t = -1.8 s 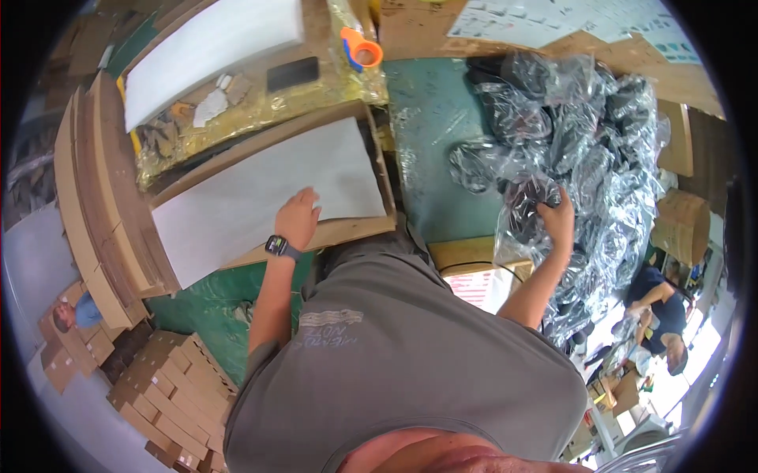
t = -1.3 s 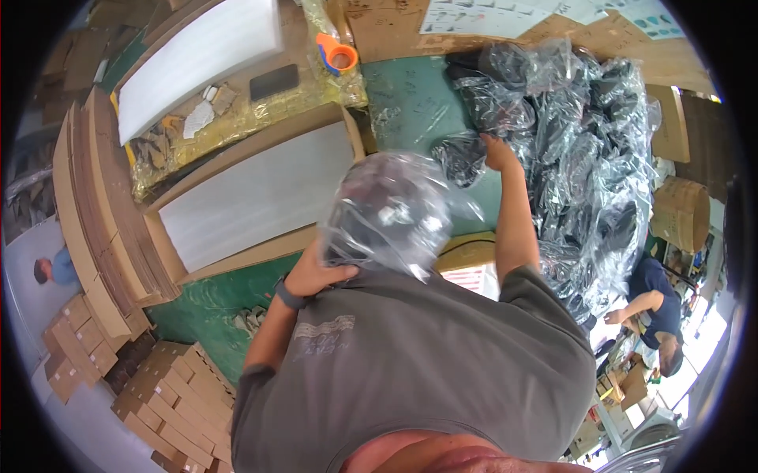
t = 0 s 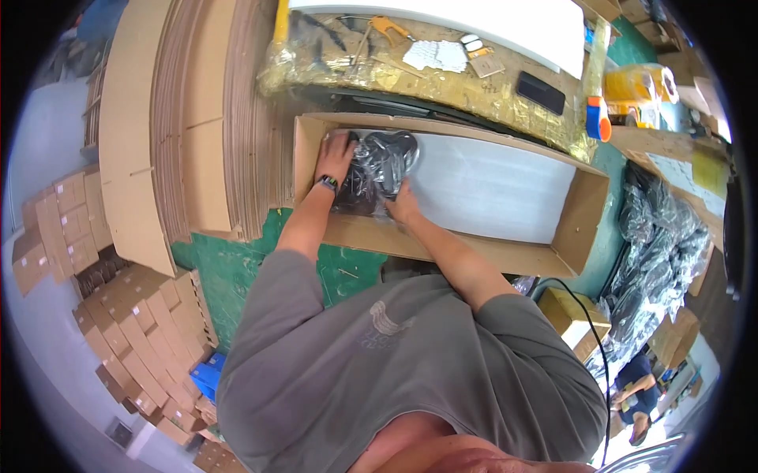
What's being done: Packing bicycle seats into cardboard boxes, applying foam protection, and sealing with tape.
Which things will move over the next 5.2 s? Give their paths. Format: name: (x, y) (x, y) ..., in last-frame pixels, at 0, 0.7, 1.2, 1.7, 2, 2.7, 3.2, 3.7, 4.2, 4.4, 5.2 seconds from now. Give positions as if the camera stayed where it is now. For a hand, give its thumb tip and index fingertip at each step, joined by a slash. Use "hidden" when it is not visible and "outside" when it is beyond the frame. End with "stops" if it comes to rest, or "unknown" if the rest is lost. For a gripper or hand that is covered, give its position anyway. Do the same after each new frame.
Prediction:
bagged black bicycle seat: hidden (616, 189) (599, 194) (562, 200) (468, 216) (400, 176) (410, 181) stops
bagged black bicycle seat: hidden hidden (670, 271) (650, 232) (633, 278) (439, 181) stops
bagged black bicycle seat: hidden (661, 199) (661, 199) (661, 199) (661, 199) (661, 199) (640, 180) (635, 216) (525, 203) (474, 173) (462, 188)
bagged black bicycle seat: hidden hidden hidden hidden hidden hidden hidden hidden (640, 231) (632, 257) (494, 190)
left hand: (344, 158)/(351, 142) (518, 215)/(524, 182) (618, 212)/(615, 231) (588, 272)/(587, 254) (466, 206)/(473, 197) (419, 203)/(410, 172) (558, 256)/(574, 235) (618, 221)/(615, 225) (513, 237)/(532, 221) (496, 235)/(481, 204) (462, 211)/(468, 192)
right hand: (382, 204)/(406, 178) (616, 206)/(627, 203) (615, 231)/(626, 219) (640, 237)/(652, 249) (620, 298)/(623, 278) (472, 206)/(470, 196) (623, 158)/(625, 153) (635, 244)/(634, 237) (627, 233)/(635, 231) (639, 264)/(634, 257) (500, 224)/(498, 221)

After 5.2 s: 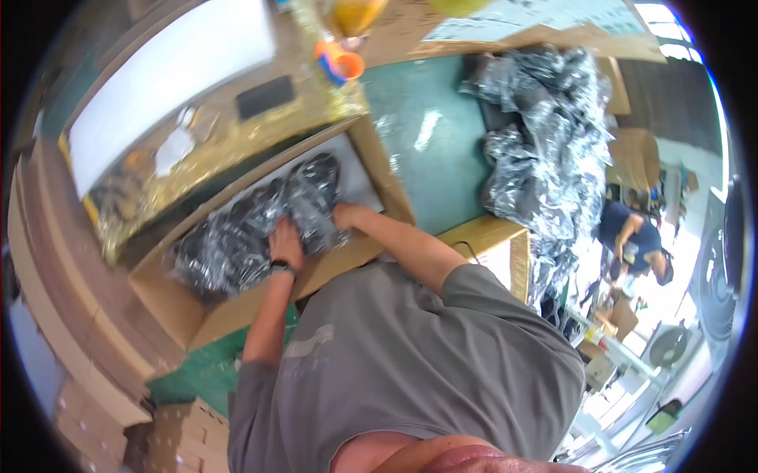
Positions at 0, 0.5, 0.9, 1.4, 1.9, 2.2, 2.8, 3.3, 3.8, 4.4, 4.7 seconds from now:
long cardboard box: (272, 227) (272, 227) (272, 227) (272, 227) (272, 227) (272, 227) (272, 227) (272, 227) (261, 232) (266, 226) (259, 218)
bagged black bicycle seat: (315, 195) (331, 186) (331, 186) (331, 186) (316, 186) (318, 184) (278, 217) stops
bagged black bicycle seat: (497, 80) (493, 84) (480, 90) (442, 127) (439, 126) (378, 189) (329, 190) (298, 202) stops
left hand: (293, 237)/(289, 217) (317, 256)/(302, 233) (349, 237)/(340, 214) (334, 227)/(333, 210) (348, 202)/(344, 191) (337, 208)/(337, 186) (286, 245)/(272, 224) (292, 217)/(270, 196) (181, 259)/(156, 256) (238, 311)/(209, 274) (226, 258)/(186, 259)
right hand: (339, 222)/(339, 218) (511, 95)/(512, 71) (453, 122)/(448, 80) (442, 147)/(459, 121) (454, 149)/(461, 150) (444, 185)/(438, 182) (331, 171)/(332, 143) (377, 143)/(383, 122) (344, 184)/(376, 157) (361, 242)/(350, 203) (284, 152)/(270, 134)

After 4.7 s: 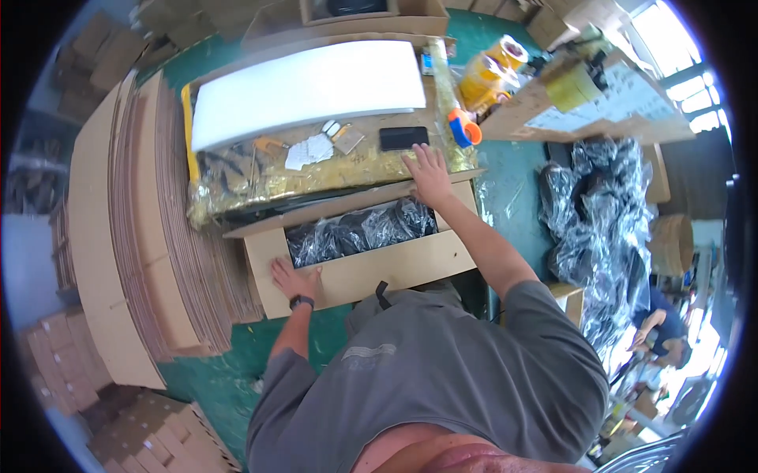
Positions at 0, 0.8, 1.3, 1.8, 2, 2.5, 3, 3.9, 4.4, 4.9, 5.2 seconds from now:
long cardboard box: (361, 242) (363, 254) (361, 276) (370, 252) (362, 253) (344, 270) stops
orange and blue tape dispenser: (464, 129) (461, 145) (363, 216) (385, 308) (429, 304) (464, 333) (298, 320) (439, 281) (465, 279) (451, 126) (393, 141)
left hand: (318, 269)/(278, 258) (346, 260)/(336, 218) (360, 280)/(347, 234) (355, 259)/(342, 213) (346, 260)/(332, 233) (375, 308)/(361, 297) (243, 320)/(245, 304) (345, 266)/(319, 256) unknown
right hand: (415, 185)/(410, 167) (456, 155)/(468, 143) (348, 208)/(361, 204) (380, 315)/(389, 305) (427, 290)/(456, 280) (453, 329)/(454, 307) (323, 331)/(300, 320) (445, 291)/(436, 278) (471, 287)/(468, 276) (452, 142)/(449, 129) (342, 154)/(342, 141)

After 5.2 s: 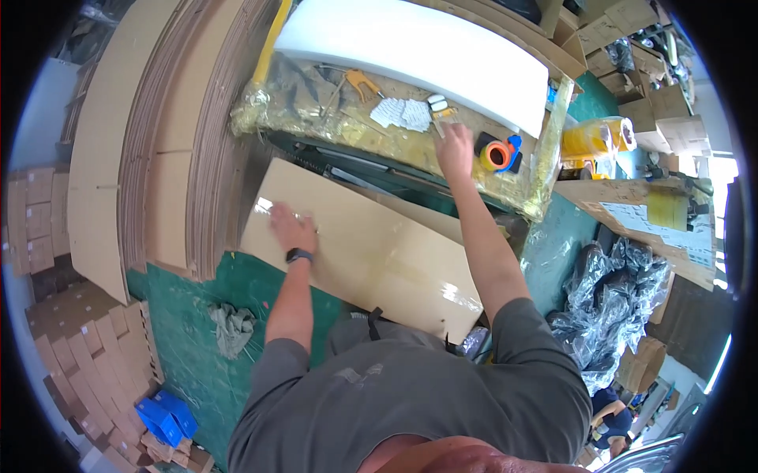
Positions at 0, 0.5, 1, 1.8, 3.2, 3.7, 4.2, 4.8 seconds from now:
white sticker label with yellow backing: hidden (400, 141) (448, 291) (492, 313) (482, 241) hidden hidden (528, 177)
left hand: (314, 215)/(285, 201) (319, 202)/(300, 182) (463, 298)/(467, 299) (508, 334)/(506, 329) (446, 273)/(451, 248) (436, 263)/(430, 236) (428, 270)/(427, 241) (259, 181)/(254, 189)
right hand: (442, 136)/(449, 124) (405, 151)/(405, 144) (481, 312)/(475, 310) (509, 342)/(511, 347) (502, 252)/(509, 244) (500, 184)/(508, 160) (531, 158)/(553, 159) (489, 291)/(479, 300)

